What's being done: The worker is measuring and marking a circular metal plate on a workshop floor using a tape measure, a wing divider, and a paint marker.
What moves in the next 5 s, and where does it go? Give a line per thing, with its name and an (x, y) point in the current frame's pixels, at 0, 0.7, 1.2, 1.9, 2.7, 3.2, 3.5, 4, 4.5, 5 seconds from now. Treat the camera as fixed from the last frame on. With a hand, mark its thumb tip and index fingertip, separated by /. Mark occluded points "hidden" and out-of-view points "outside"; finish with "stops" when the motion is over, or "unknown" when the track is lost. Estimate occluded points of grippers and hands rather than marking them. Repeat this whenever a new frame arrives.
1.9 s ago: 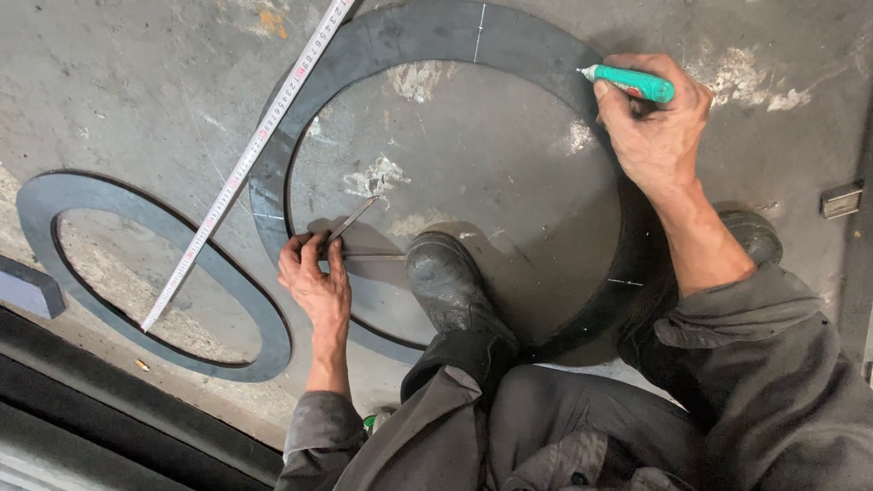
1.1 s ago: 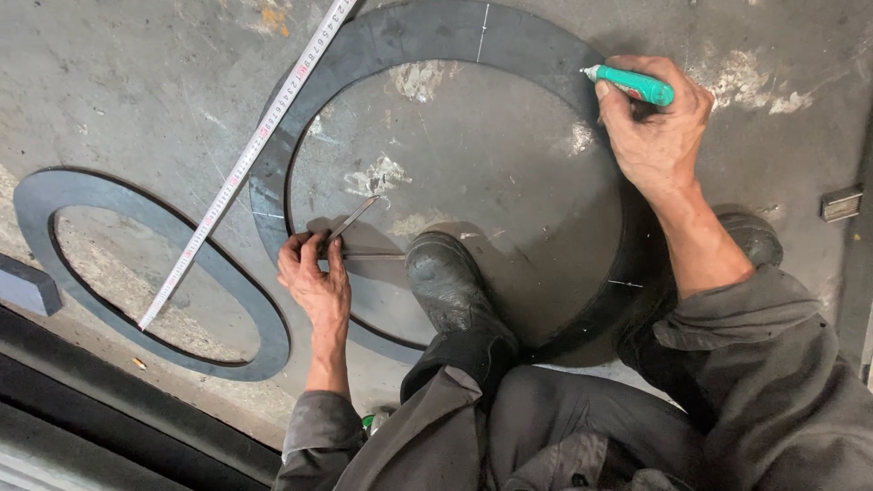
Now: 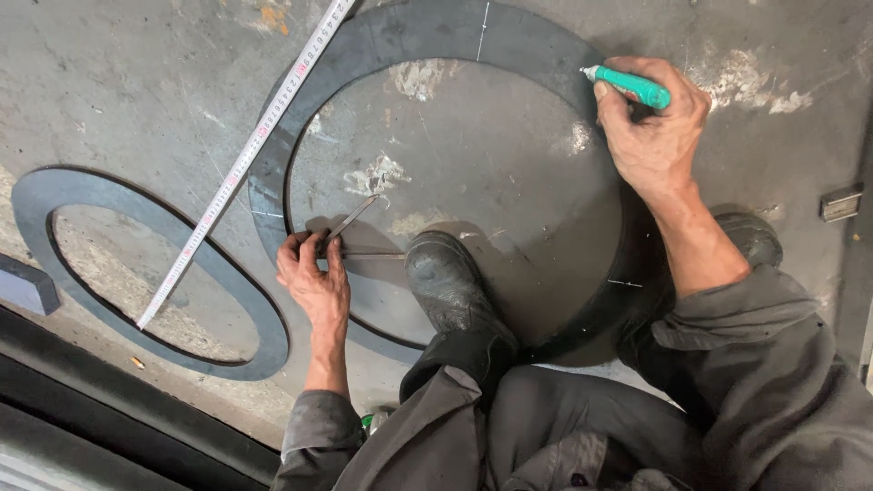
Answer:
green paint marker: (629, 85) (699, 61) (708, 48) (659, 57) stops
metal wing divider: (348, 236) (348, 235) (327, 222) (345, 182) (432, 113) (428, 122) stops
left hand: (337, 241)/(322, 230) (336, 242)/(322, 232) (295, 244)/(286, 237) (334, 195)/(326, 188) (393, 95)/(426, 120) (380, 73)/(400, 79) (381, 72)/(394, 66) stops
right hand: (609, 85)/(613, 72) (663, 59)/(676, 41) (696, 70)/(705, 34) (723, 84)/(720, 50) (453, 105)/(450, 115) (454, 101)/(446, 114) (456, 101)/(448, 116) (460, 96)/(450, 112) (460, 95)/(452, 111) (453, 92)/(448, 107)

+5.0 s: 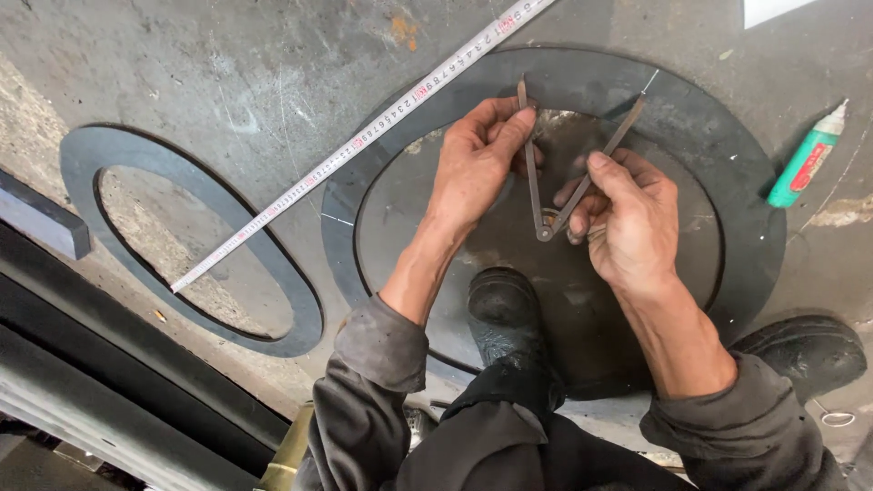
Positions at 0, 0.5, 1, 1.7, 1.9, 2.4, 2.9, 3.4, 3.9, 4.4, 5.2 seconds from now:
metal wing divider: (562, 175) (570, 175) (570, 173) (485, 182) (479, 179) (478, 179) (485, 181) (485, 184) (487, 182) (489, 183) (424, 204)
tape measure: (359, 142) (359, 142) (359, 142) (359, 142) (359, 142) (359, 142) (353, 148) (255, 222) stops
left hand: (528, 115)/(537, 109) (531, 105)/(539, 101) (529, 107)/(537, 103) (440, 141)/(452, 126) (432, 141)/(443, 125) (430, 140)/(443, 125) (381, 136)/(399, 129) (414, 141)/(440, 149) (429, 131)/(450, 132) (429, 137)/(450, 138) (370, 181)/(383, 170)
right hand: (598, 156)/(582, 166) (614, 151)/(593, 160) (616, 147)/(595, 158) (510, 158)/(502, 167) (502, 153)/(496, 164) (500, 149)/(495, 163) (505, 149)/(499, 161) (505, 152)/(499, 167) (502, 152)/(495, 163) (505, 148)/(496, 162) (429, 177)/(430, 187)

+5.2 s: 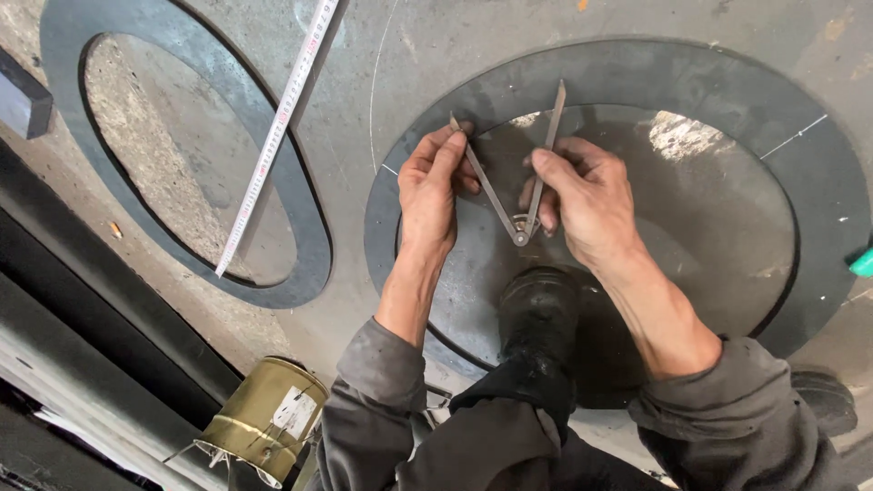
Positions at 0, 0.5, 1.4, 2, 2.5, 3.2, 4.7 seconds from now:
metal wing divider: (516, 180) (517, 178) (526, 177) (548, 173) (556, 170) (557, 167) (497, 198)
left hand: (458, 136)/(471, 128) (454, 134)/(469, 127) (461, 133)/(475, 127) (468, 135)/(485, 138) (472, 139)/(492, 139) (470, 133)/(489, 129) (410, 188)/(427, 178)
right hand: (541, 151)/(531, 163) (537, 148)/(528, 162) (543, 146)/(533, 161) (546, 144)/(538, 160) (550, 142)/(542, 155) (549, 143)/(541, 156) (466, 176)/(469, 181)

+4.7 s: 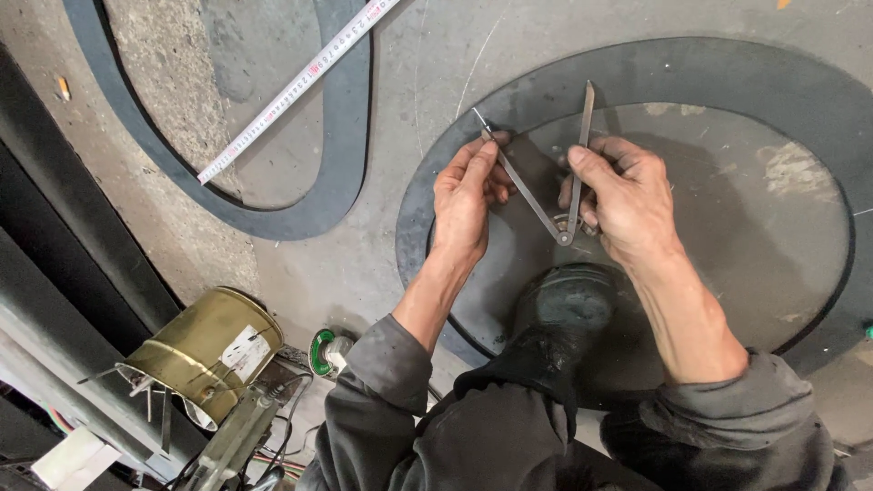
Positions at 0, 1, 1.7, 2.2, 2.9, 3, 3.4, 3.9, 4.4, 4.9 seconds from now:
green paint marker: (869, 331) (869, 331) (869, 331) (869, 331) outside outside (846, 370) (856, 378) outside outside
metal wing divider: (552, 181) (560, 181) (569, 204) (609, 248) (658, 280) stops
tape measure: (295, 90) (295, 90) (295, 90) (295, 90) (295, 90) (295, 90) (295, 90) (530, 134) (783, 181) (793, 184)
dark metal ring plate with white marks: (859, 211) (859, 211) (859, 211) (859, 211) outside outside (820, 259) (754, 273) stops
left hand: (489, 146)/(506, 140) (500, 142)/(519, 142) (511, 152)/(529, 152) (554, 168)/(540, 170) (469, 170)/(425, 130) (459, 171)/(423, 128) (475, 90)/(444, 26) outside (721, 207)/(709, 193) (723, 206)/(721, 189)
right hand: (575, 149)/(566, 156) (587, 141)/(578, 154) (753, 219)/(755, 209) unknown

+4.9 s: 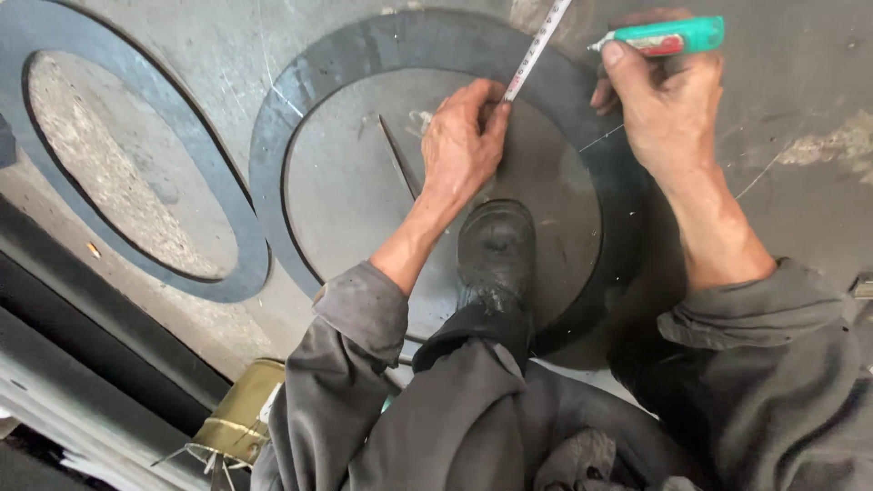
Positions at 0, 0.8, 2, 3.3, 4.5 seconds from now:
green paint marker: (662, 37) (613, 50) (592, 63) (602, 64) (588, 73)
right hand: (618, 46)/(620, 40) (580, 59)/(590, 42) (566, 74)/(574, 60) (572, 73)/(583, 63) (562, 81)/(567, 68)

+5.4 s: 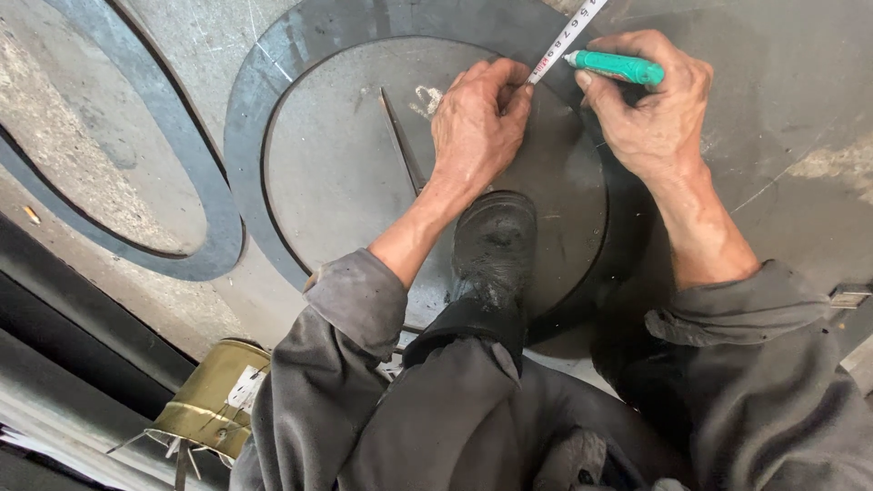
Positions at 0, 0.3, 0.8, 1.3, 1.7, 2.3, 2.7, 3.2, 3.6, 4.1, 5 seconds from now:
green paint marker: (617, 65) (621, 62) (620, 62) (618, 63) (617, 65) (615, 66) (618, 64) (618, 63) (621, 63) (617, 64) (646, 53)
tape measure: (565, 40) (565, 39) (566, 37) (568, 36) (570, 33) (571, 33) (571, 32) (555, 33) (534, 32) (536, 31) (502, 24)
left hand: (528, 91)/(523, 79) (528, 92)/(522, 79) (527, 93)/(522, 81) (527, 94)/(522, 81) (525, 94)/(521, 83) (525, 94)/(522, 83) (527, 93)/(524, 83) (520, 90)/(516, 80) (510, 84)/(504, 74) (510, 85)/(505, 74) (481, 78)/(479, 66)
right hand: (590, 72)/(598, 60) (594, 71)/(602, 58) (593, 70)/(601, 57) (592, 68)/(599, 55) (590, 70)/(598, 57) (590, 70)/(597, 57) (591, 69)/(598, 56) (593, 66)/(601, 58) (595, 67)/(603, 56) (589, 63)/(595, 53) (606, 55)/(623, 39)

